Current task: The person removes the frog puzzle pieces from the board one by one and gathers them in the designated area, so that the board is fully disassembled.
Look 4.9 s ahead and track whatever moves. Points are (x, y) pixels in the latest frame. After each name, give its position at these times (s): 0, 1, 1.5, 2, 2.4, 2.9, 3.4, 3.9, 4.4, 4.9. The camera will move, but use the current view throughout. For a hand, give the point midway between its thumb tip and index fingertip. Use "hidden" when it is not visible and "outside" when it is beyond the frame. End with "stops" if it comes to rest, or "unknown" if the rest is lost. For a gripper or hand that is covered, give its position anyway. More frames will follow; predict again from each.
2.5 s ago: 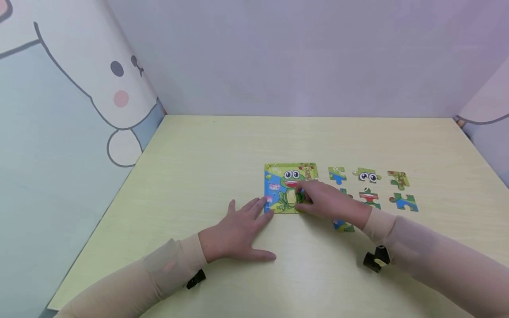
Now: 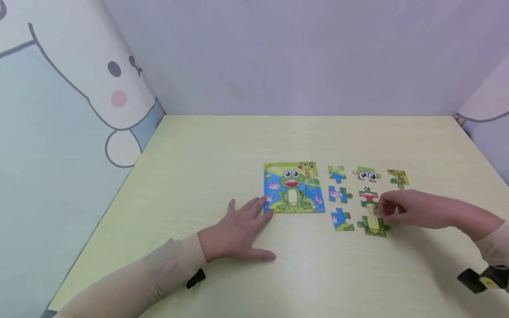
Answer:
blue and green corner puzzle piece: (314, 201) (315, 199) (313, 198) (314, 197) (315, 198) (313, 198) (353, 208) (414, 227) stops

